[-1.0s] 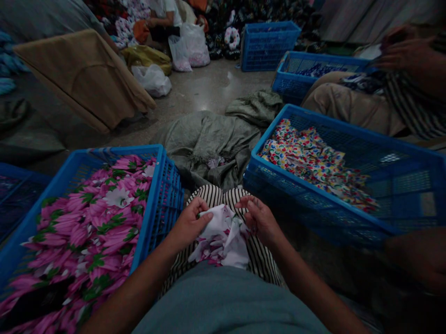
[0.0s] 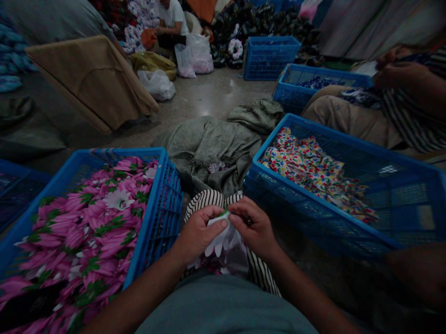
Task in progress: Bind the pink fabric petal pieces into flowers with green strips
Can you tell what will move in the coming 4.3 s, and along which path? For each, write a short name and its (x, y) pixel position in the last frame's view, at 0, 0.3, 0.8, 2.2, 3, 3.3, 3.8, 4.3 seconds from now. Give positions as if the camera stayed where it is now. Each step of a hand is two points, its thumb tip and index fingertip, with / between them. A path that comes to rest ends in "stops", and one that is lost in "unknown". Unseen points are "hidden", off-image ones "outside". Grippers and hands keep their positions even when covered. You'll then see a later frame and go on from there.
pink fabric flower with white lining: (220, 234) (217, 232) (217, 229) (231, 228) (228, 227) (230, 227) (234, 232) (229, 234)
left hand: (230, 222)/(229, 220) (227, 217)/(226, 220) (225, 212)/(223, 216) (226, 217)/(222, 220) (228, 214)/(233, 212) (227, 213)/(230, 213) (233, 218)/(233, 215) (227, 214)/(224, 215)
right hand: (230, 216)/(228, 213) (228, 216)/(227, 214) (237, 212)/(239, 215) (244, 217)/(245, 222) (241, 211)/(236, 210) (239, 210)/(240, 210) (241, 212)/(242, 218) (247, 211)/(246, 221)

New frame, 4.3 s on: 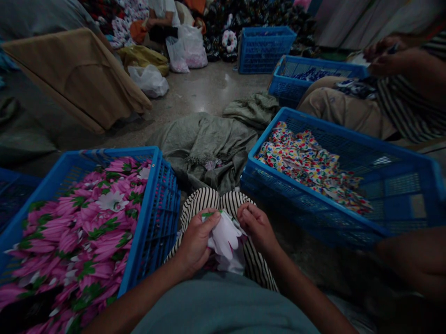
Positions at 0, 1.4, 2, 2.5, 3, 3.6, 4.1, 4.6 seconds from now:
pink fabric flower with white lining: (223, 233) (220, 221) (227, 218) (228, 220) (164, 204) hidden hidden hidden
pink fabric flower with white lining: hidden hidden hidden hidden hidden (241, 238) (225, 218) (225, 239)
left hand: (221, 213)/(218, 214) (215, 202)/(215, 206) (235, 225)/(229, 204) (217, 203)/(226, 210) (144, 188)/(152, 198) (232, 236)/(234, 236) (225, 214)/(224, 220) (221, 217)/(219, 218)
right hand: (241, 209)/(241, 219) (234, 222)/(229, 218) (227, 215)/(230, 216) (239, 215)/(237, 222) (238, 208)/(241, 218) (241, 229)/(245, 235) (232, 227)/(232, 213) (233, 215)/(235, 222)

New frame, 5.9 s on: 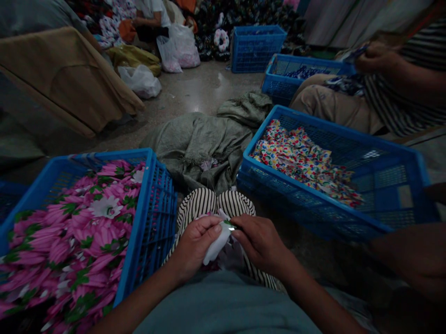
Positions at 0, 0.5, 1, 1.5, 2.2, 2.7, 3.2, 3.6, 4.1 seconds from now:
pink fabric flower with white lining: (217, 241) (219, 243) (223, 240) (216, 233) (216, 225) (222, 239) (224, 232) (225, 229) (221, 225)
small pink thread snips: (231, 227) (235, 229) hidden hidden hidden hidden hidden hidden (238, 259)
left hand: (223, 226)/(229, 225) (223, 227)/(228, 223) (223, 224)/(227, 222) (215, 218)/(213, 224) (212, 213)/(211, 219) (221, 226)/(222, 232) (220, 224)/(221, 231) (222, 228)/(223, 236) (217, 220)/(216, 223)
right hand: (234, 234)/(228, 228) (235, 235)/(231, 226) (238, 230)/(238, 230) (247, 222)/(249, 230) (237, 221)/(239, 225) (228, 226)/(230, 229) (241, 216)/(243, 222) (239, 219)/(242, 226) (239, 234)/(226, 243)

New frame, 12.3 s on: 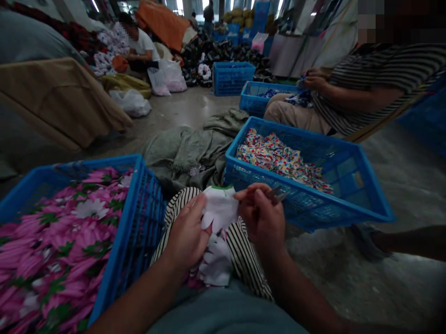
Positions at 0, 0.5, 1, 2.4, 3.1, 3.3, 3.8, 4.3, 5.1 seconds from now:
pink fabric flower with white lining: (220, 207) (223, 209) (213, 215) (201, 203) (189, 223) (176, 211) (174, 200) (141, 201) (82, 203)
pink fabric flower with white lining: hidden hidden hidden hidden hidden hidden hidden (192, 224) (198, 205)
small pink thread snips: (273, 197) (257, 198) (247, 203) (226, 197) (214, 203) (219, 201) (227, 198) (234, 196) (218, 205)
left hand: (210, 195)/(215, 191) (210, 208)/(213, 208) (198, 206)/(209, 212) (194, 194)/(199, 190) (183, 203)/(194, 212) (174, 197)/(187, 201) (175, 196)/(174, 193) unknown
right hand: (256, 189)/(251, 190) (239, 198)/(241, 198) (231, 203)/(232, 205) (209, 200)/(211, 198) (202, 211)/(203, 208) (189, 212)/(192, 215) (195, 211)/(204, 212) (229, 202)/(230, 196) (209, 208)/(207, 204)

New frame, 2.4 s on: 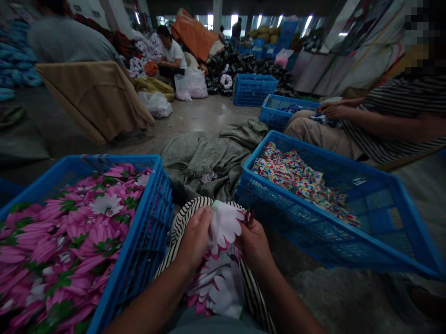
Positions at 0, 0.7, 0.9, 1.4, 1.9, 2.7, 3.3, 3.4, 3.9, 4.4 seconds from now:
pink fabric flower with white lining: (225, 225) (210, 246) (199, 232) (197, 218) (164, 214) (106, 208) stops
pink fabric flower with white lining: hidden hidden hidden hidden (206, 242) (215, 222) (211, 231) (211, 228) (211, 237) (214, 239)
small pink thread snips: (249, 220) (235, 224) (240, 223) (248, 220) (255, 218) (238, 226) (248, 213) (241, 220) hidden hidden
left hand: (214, 211)/(217, 206) (202, 219)/(214, 232) (194, 211)/(209, 220) (194, 210)/(195, 207) unknown
right hand: (230, 220)/(231, 217) (221, 232)/(220, 227) (207, 230)/(208, 233) (212, 229)/(222, 231) (249, 224)/(251, 217) (228, 230)/(225, 222) (242, 211)/(234, 222) (236, 220)/(227, 218) (236, 223)/(225, 229) (222, 230)/(217, 227)

